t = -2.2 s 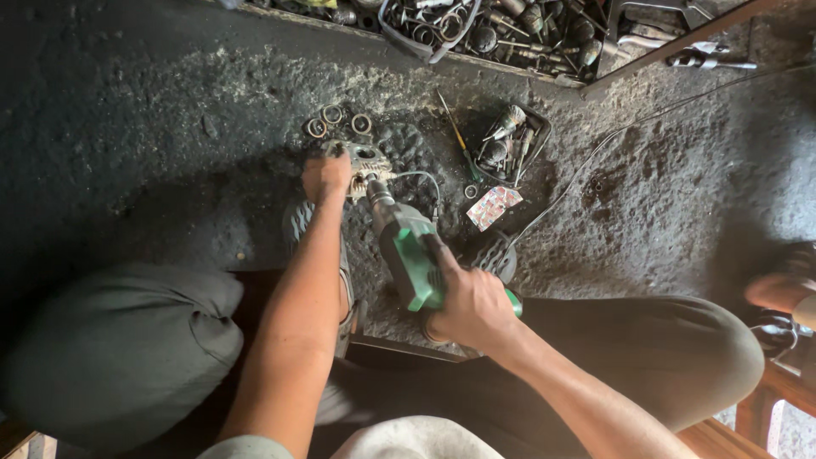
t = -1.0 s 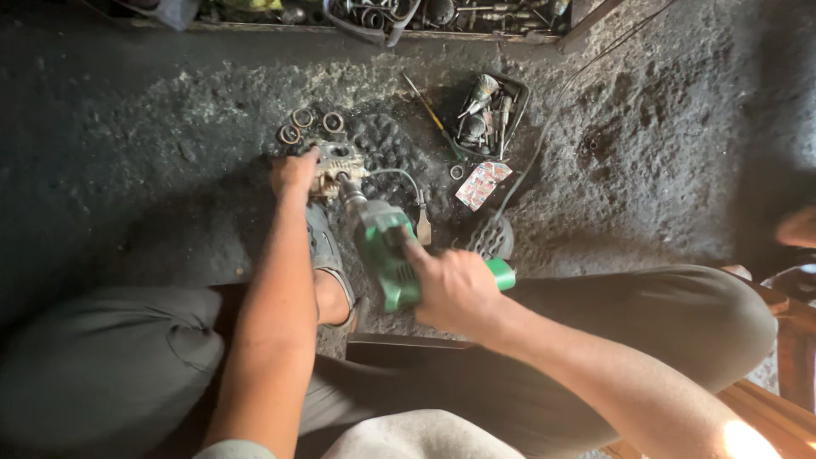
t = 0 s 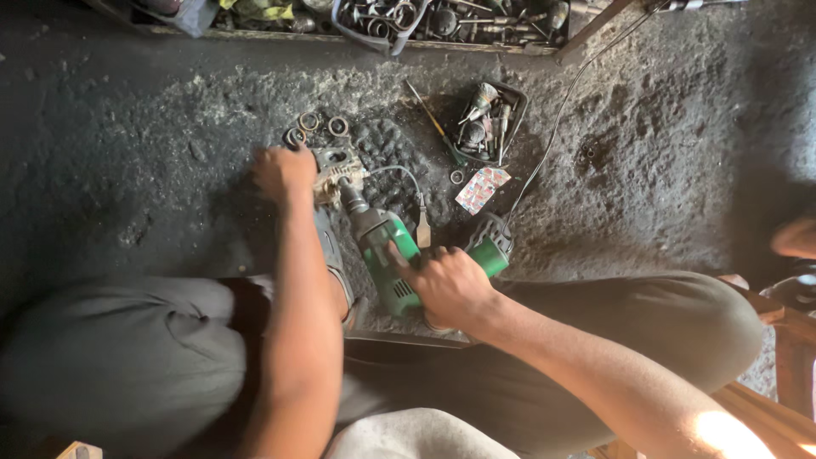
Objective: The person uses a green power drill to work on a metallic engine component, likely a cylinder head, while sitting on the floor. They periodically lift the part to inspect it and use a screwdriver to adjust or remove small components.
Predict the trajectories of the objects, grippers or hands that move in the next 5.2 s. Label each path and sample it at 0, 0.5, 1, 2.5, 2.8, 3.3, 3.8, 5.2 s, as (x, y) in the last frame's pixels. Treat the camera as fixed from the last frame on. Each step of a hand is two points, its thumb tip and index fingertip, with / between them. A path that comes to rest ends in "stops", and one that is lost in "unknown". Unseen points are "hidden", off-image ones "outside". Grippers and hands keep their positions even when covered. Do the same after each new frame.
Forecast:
green power drill: (389, 255) (388, 258) (420, 217) (389, 256) (390, 261) (409, 266) (420, 233) (555, 257)
metal cylinder head: (334, 175) (338, 176) (336, 177) (346, 171) (355, 170) (357, 171) (345, 174) (368, 105)
left hand: (301, 147)/(283, 159) (325, 157)/(306, 173) (326, 155)/(298, 172) (337, 143)/(305, 161) (337, 141)/(313, 160) (337, 141)/(310, 165) (330, 148)/(310, 163) (368, 132)/(304, 84)
right hand: (435, 298)/(395, 243) (429, 303)/(391, 240) (460, 263)/(435, 197) (422, 299)/(401, 236) (421, 303)/(402, 244) (437, 329)/(431, 247) (448, 280)/(446, 217) (579, 270)/(539, 220)

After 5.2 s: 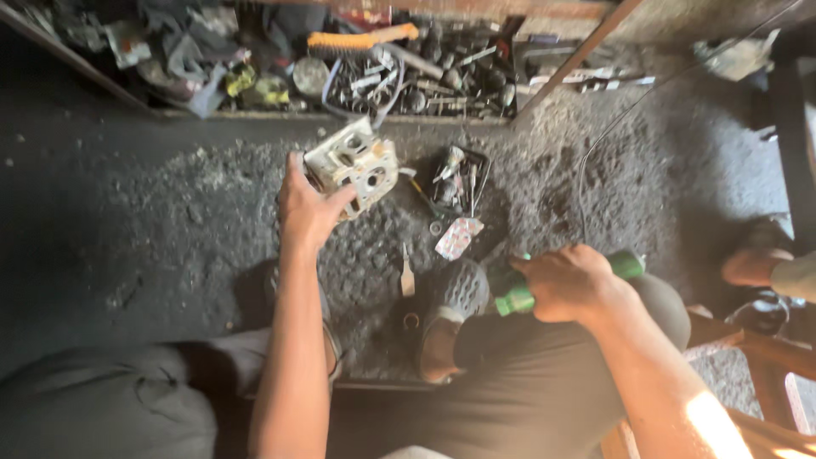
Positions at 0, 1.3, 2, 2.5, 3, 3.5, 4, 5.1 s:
green power drill: (529, 291) (527, 295) (513, 295) (518, 292) (537, 260) (549, 212) (550, 223) (546, 238)
metal cylinder head: (353, 167) (426, 225) (376, 165) (355, 155) (373, 198) (363, 243) (353, 239) (360, 232)
left hand: (354, 189)/(298, 151) (324, 236)/(354, 214) (304, 160)/(342, 136) (283, 152)/(336, 123) (339, 170)/(336, 180) (351, 214)/(342, 221) (337, 214)/(339, 228) (346, 197)/(339, 212)
right hand: (551, 300)/(511, 259) (552, 280)/(532, 246) (553, 281)/(531, 244) (555, 289)/(531, 248) (554, 270)/(520, 232) (565, 245)/(544, 229) (563, 260)/(545, 246) (562, 284)/(528, 271)

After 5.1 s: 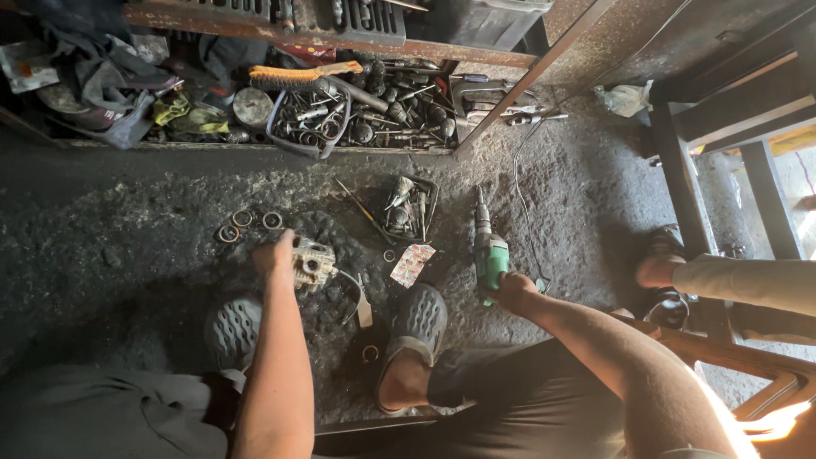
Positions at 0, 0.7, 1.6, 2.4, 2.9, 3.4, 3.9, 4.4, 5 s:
thin screwdriver with yellow and green handle: (365, 212) (365, 212) (357, 208) (345, 269) (354, 279) (344, 278) (336, 284) (343, 285) (317, 296)
left hand: (293, 228)/(285, 244) (298, 244)/(280, 257) (297, 250)/(289, 262) (296, 244)/(284, 251) (296, 240)/(292, 253) (293, 242)/(287, 250) (289, 252)/(282, 246) (286, 240)/(273, 247) (283, 246)/(280, 248)
right hand: (509, 300)/(477, 290) (508, 310)/(478, 288) (361, 223)/(360, 206) (349, 295)/(356, 273) (373, 299)/(369, 299) (356, 292)/(358, 286) (345, 305)/(345, 303) (357, 300)/(358, 292) (322, 312)/(324, 321)

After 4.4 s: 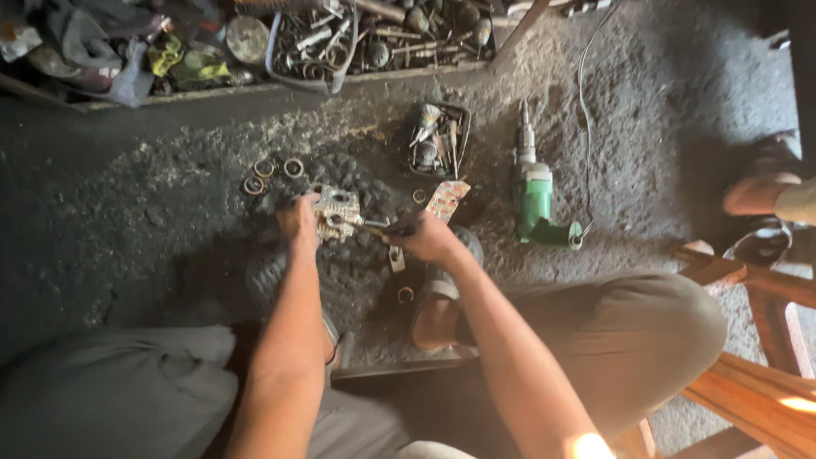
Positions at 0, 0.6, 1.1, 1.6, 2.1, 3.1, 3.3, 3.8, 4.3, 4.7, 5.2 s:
thin screwdriver with yellow and green handle: (374, 229) (347, 242) (368, 229) (367, 224) (358, 234) (343, 239) (366, 228) (360, 229) (365, 220) (345, 230) (357, 222)
right hand: (388, 244)/(390, 235) (354, 258)/(357, 265) (369, 241)/(375, 237) (377, 219)/(391, 215) (363, 242)/(369, 241) (343, 258)/(352, 251) (368, 231)/(379, 224) (364, 233)/(368, 238) (370, 228)/(372, 229) (351, 247)/(359, 246) (371, 230)/(377, 225)

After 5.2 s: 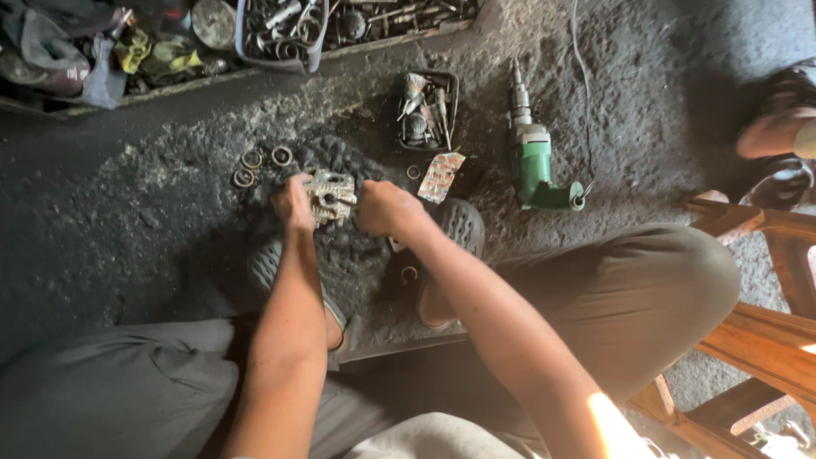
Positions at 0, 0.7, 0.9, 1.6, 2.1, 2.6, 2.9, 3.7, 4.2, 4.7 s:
thin screwdriver with yellow and green handle: (353, 205) (362, 201) (360, 202) (343, 223) (367, 200) (347, 213) (366, 208) (344, 216) (351, 231) (365, 193)
left hand: (304, 167)/(305, 175) (311, 174)/(295, 195) (309, 173)/(297, 189) (308, 176)/(314, 184) (307, 175)/(301, 191) (304, 176)/(303, 183) (304, 183)/(297, 187) (308, 176)/(310, 190) (311, 177)/(309, 194) (316, 177)/(316, 190)
right hand: (367, 212)/(373, 207) (382, 212)/(386, 208) (374, 205)/(382, 202) (343, 253)/(346, 252) (386, 202)/(401, 196) (352, 231)/(354, 237) (383, 214)/(386, 210) (344, 233)/(360, 242) (353, 252)/(361, 249) (375, 197)/(386, 187)

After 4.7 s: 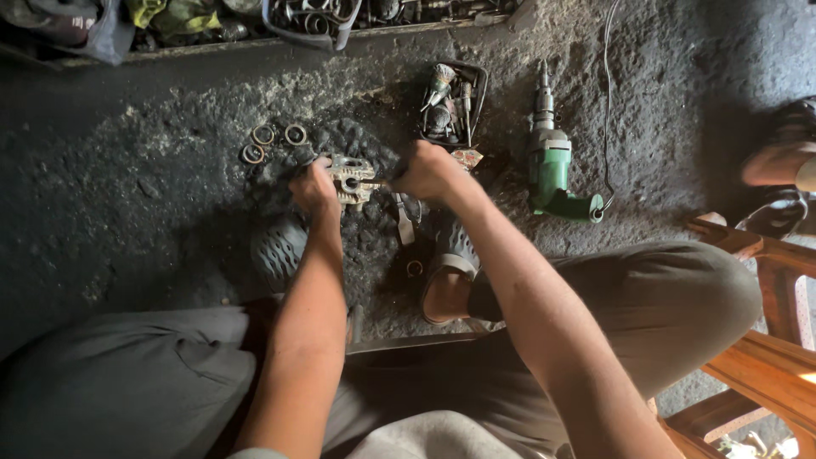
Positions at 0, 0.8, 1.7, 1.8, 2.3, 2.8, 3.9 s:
metal cylinder head: (349, 181) (353, 179) (357, 179) (354, 178) (353, 180) (354, 179) (351, 206)
thin screwdriver with yellow and green handle: (380, 182) (378, 184) (390, 197) (393, 196) (380, 205) (384, 206) (389, 164)
left hand: (326, 159)/(323, 172) (337, 152)/(334, 149) (348, 153)/(343, 147) (340, 155)/(336, 148) (338, 161)/(334, 153) (339, 158)/(334, 152) (344, 195)/(307, 187)
right hand: (390, 188)/(401, 178) (395, 178)/(402, 170) (406, 199)/(419, 186) (408, 205)/(409, 192) (393, 215)/(400, 208) (393, 220)/(405, 217) (376, 185)/(382, 196)

